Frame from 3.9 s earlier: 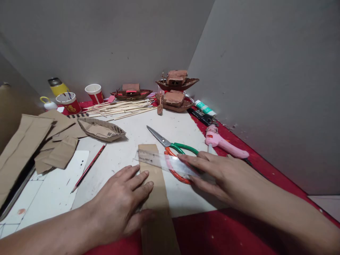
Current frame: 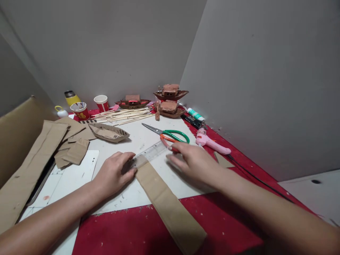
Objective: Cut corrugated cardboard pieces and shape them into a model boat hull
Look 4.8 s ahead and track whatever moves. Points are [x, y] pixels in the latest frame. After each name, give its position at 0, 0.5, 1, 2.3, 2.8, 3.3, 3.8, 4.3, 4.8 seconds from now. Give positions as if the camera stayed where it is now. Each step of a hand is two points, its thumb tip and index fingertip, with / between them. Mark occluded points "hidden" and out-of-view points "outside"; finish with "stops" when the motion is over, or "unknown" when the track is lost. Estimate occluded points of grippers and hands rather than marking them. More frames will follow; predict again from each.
clear plastic ruler: [151, 152] [157, 159] [151, 162] [155, 161] stops
long cardboard strip: [165, 202] [162, 195] [162, 192] [146, 189] [145, 189] [145, 194] stops
red pencil: [173, 149] [165, 162] [161, 159] [163, 160] [163, 162] [174, 141] [173, 141] [170, 135] [192, 138]
scissors with green and orange handles: [163, 134] [163, 134] [163, 134] [163, 134] [163, 134] [162, 133] [164, 134] [159, 132] [155, 132]
left hand: [134, 168]/[137, 158] [145, 177]/[144, 168] [156, 220]/[160, 188] [153, 220]/[158, 195] [142, 231]/[156, 185] [141, 227]/[155, 185] [141, 229]/[154, 187] [140, 232]/[154, 187] [144, 231]/[153, 188]
right hand: [169, 154]/[170, 153] [163, 165]/[157, 152] [161, 160]/[158, 158] [162, 162]/[158, 158] [161, 162]/[157, 157] [171, 145]/[169, 139] [175, 141]/[172, 137] [170, 132]/[167, 130] [195, 122]/[177, 139]

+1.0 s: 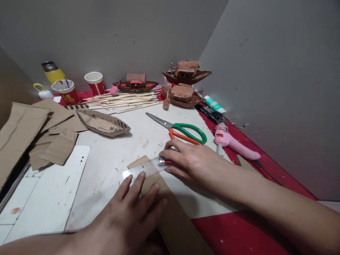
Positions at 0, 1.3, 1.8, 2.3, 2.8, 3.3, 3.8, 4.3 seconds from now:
clear plastic ruler: [155, 165] [160, 164] [159, 164] [162, 163] [162, 166] [162, 166] [160, 167] [157, 169]
long cardboard strip: [168, 205] [147, 202] [147, 201] [146, 215] stops
red pencil: [168, 162] [171, 164] [171, 166] [188, 139] [185, 137] [183, 130] [273, 155] [166, 162]
scissors with green and orange handles: [173, 127] [173, 127] [173, 127] [171, 127] [172, 127] [167, 125] [164, 127] [164, 127]
left hand: [160, 246]/[167, 202] [156, 247]/[163, 212] [141, 254]/[161, 196] outside/[159, 197] outside/[158, 200] outside/[158, 199] outside/[157, 202] outside/[157, 200]
right hand: [168, 164]/[164, 160] [170, 167]/[164, 160] [168, 166]/[163, 158] [182, 144]/[179, 134] [187, 138]/[182, 132] [184, 127]/[178, 123] [275, 123]/[207, 146] [154, 160]/[159, 162]

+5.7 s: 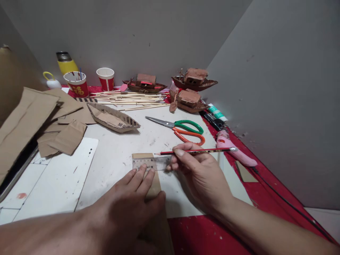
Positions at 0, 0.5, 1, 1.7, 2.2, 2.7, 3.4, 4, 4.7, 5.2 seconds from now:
red pencil: [195, 151] [198, 151] [195, 148] [190, 148] [188, 149] [201, 143] [191, 143] [191, 144] [187, 149] [185, 151]
right hand: [175, 148]/[176, 152] [175, 147]/[170, 150] [176, 142]/[168, 142] [171, 144]/[164, 144] [170, 145]/[163, 145] [174, 143]/[174, 148] [169, 145]/[169, 147] [168, 146]/[168, 149] [163, 152]/[161, 153] [160, 153]/[159, 153]

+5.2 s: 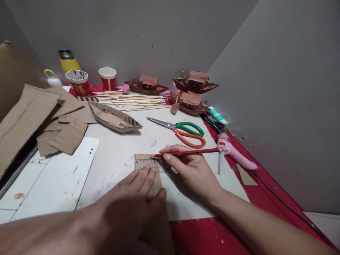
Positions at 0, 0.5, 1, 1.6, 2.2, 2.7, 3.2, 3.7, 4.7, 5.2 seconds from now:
red pencil: [188, 152] [188, 150] [188, 150] [201, 146] [197, 142] [175, 140] [177, 138] stops
left hand: outside/[165, 190] outside/[166, 190] outside/[166, 190] [158, 253]/[163, 190] [152, 252]/[164, 193] [152, 254]/[164, 190] [152, 254]/[164, 191] [146, 254]/[164, 190] [154, 254]/[165, 192] outside/[166, 192]
right hand: [163, 154]/[162, 154] [164, 152]/[163, 154] [164, 151]/[163, 152] [173, 147]/[173, 152] [163, 149]/[164, 152] [154, 146]/[155, 150] [156, 146]/[158, 147] stops

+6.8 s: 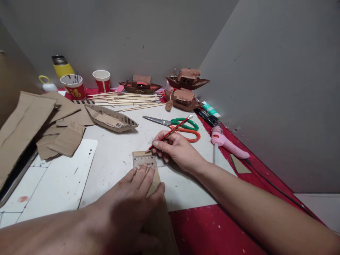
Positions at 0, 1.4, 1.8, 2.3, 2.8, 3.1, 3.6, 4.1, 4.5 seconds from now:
right hand: [151, 143]/[156, 144] [151, 141]/[156, 144] [156, 137]/[161, 139] [152, 144]/[156, 147] [153, 142]/[157, 144] [153, 143]/[157, 145] [155, 145]/[158, 144] [158, 147]/[159, 145] [154, 148]/[156, 148]

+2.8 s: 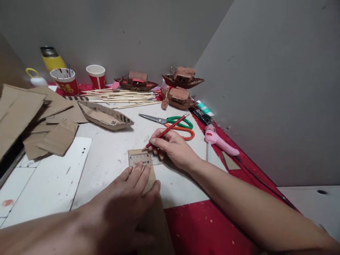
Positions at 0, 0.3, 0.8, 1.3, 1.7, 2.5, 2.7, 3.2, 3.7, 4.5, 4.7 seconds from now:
red pencil: [166, 131] [166, 132] [168, 131] [168, 131] [167, 133] [166, 138] [165, 141] [170, 133] [169, 133] [162, 133] [162, 133]
right hand: [149, 140]/[153, 142] [149, 142]/[153, 143] [151, 143]/[154, 142] [154, 145]/[155, 144] [150, 146]/[152, 146] [145, 152]/[147, 151] [144, 153]/[145, 153] [149, 142]/[152, 144] [149, 142]/[153, 144] [145, 144]/[148, 145] [145, 144]/[148, 145]

